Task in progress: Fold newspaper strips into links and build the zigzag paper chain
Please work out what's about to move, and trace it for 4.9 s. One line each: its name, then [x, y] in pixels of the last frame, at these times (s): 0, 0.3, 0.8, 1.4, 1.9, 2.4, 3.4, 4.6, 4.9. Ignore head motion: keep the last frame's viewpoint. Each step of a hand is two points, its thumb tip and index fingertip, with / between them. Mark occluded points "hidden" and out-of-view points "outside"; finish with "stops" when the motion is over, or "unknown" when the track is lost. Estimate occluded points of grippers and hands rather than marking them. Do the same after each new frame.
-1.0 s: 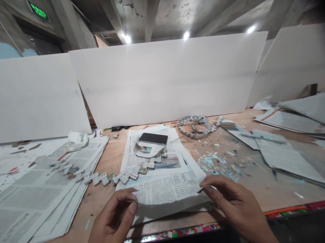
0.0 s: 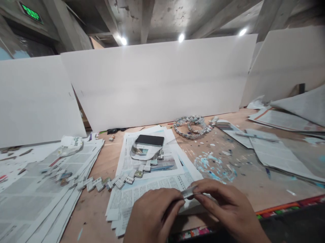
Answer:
folded newspaper strip: [185, 194] [185, 193] [184, 192] [182, 195] [178, 195] [176, 198] [179, 198] [183, 200] [183, 203]
left hand: [179, 202]/[184, 203] [178, 201]/[181, 202] [175, 199]/[182, 196] [175, 202]/[179, 197] [171, 198]/[176, 204] [166, 205]/[169, 204] [178, 203]/[178, 201] [178, 198]/[180, 205] [175, 200]/[180, 206]
right hand: [195, 195]/[193, 195] [194, 190]/[197, 188] [191, 189]/[190, 184] [193, 186]/[191, 189] [193, 184]/[192, 187] [193, 181]/[193, 184] [179, 192]/[180, 202] [176, 201]/[184, 205] [176, 202]/[180, 205]

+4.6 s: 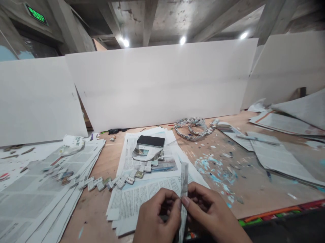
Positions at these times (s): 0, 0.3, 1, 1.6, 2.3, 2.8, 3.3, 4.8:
left hand: [179, 199]/[181, 206] [176, 201]/[181, 207] [178, 200]/[182, 205] [177, 195]/[180, 203] [187, 210]/[185, 212] [184, 208]/[185, 216] [179, 200]/[182, 208] [173, 199]/[175, 206]
right hand: [177, 201]/[185, 206] [177, 203]/[181, 206] [179, 204]/[185, 207] [182, 199]/[186, 204] [181, 198]/[187, 206] [181, 199]/[188, 209] [181, 197]/[184, 206] [184, 197]/[184, 205]

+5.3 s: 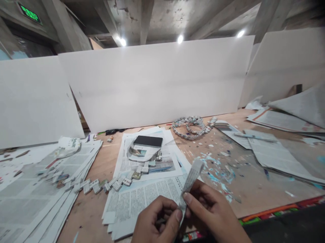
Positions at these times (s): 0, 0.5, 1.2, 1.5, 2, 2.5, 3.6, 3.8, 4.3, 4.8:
folded newspaper strip: [183, 202] [182, 202] [180, 203] [180, 205] [179, 206] [181, 203] [182, 203] [181, 197] [178, 194] [172, 192]
right hand: [182, 194]/[182, 201] [179, 198]/[185, 208] [179, 199]/[175, 201] [179, 200]/[182, 210] [178, 201]/[179, 211] [178, 198]/[186, 215] [179, 196]/[187, 214] [184, 190]/[183, 203] [210, 184]/[206, 170] [202, 185]/[202, 188]

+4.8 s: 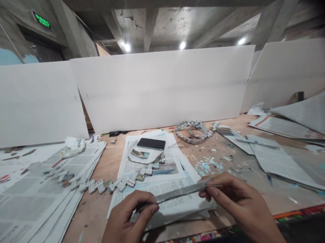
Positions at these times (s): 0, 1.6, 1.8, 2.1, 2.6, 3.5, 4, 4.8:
folded newspaper strip: [177, 193] [172, 190] [171, 189] [169, 188] [167, 188] [165, 196] [163, 197] [159, 194]
right hand: [207, 187]/[206, 190] [200, 186]/[201, 191] [199, 187]/[200, 190] [199, 188]/[200, 193] [196, 185]/[198, 189] [189, 186]/[190, 190] [191, 188]/[186, 188] [185, 207]/[175, 205]

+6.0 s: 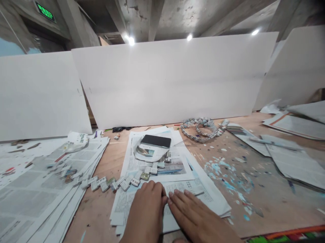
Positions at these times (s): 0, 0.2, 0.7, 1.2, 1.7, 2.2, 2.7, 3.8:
left hand: [162, 196]/[165, 200] [162, 196]/[164, 199] [154, 198]/[156, 203] [144, 200]/[146, 206] [133, 211]/[146, 195] [167, 229]/[164, 201] [156, 228]/[160, 203] [146, 220]/[150, 211]
right hand: [174, 232]/[168, 204] [175, 242]/[169, 205] [198, 221]/[192, 197] [169, 239]/[167, 197] [172, 233]/[163, 201] [180, 223]/[163, 201] [202, 209]/[189, 190] [191, 194]/[187, 187]

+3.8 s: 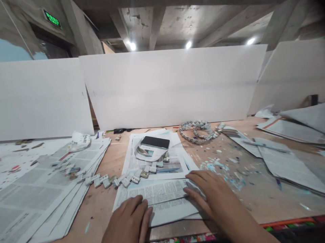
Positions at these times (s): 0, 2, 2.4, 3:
folded newspaper strip: [164, 192] [172, 188] [171, 198] [170, 203]
right hand: [187, 189]/[184, 184] [178, 182]/[175, 183] [168, 199]/[170, 196] [168, 209]/[171, 204]

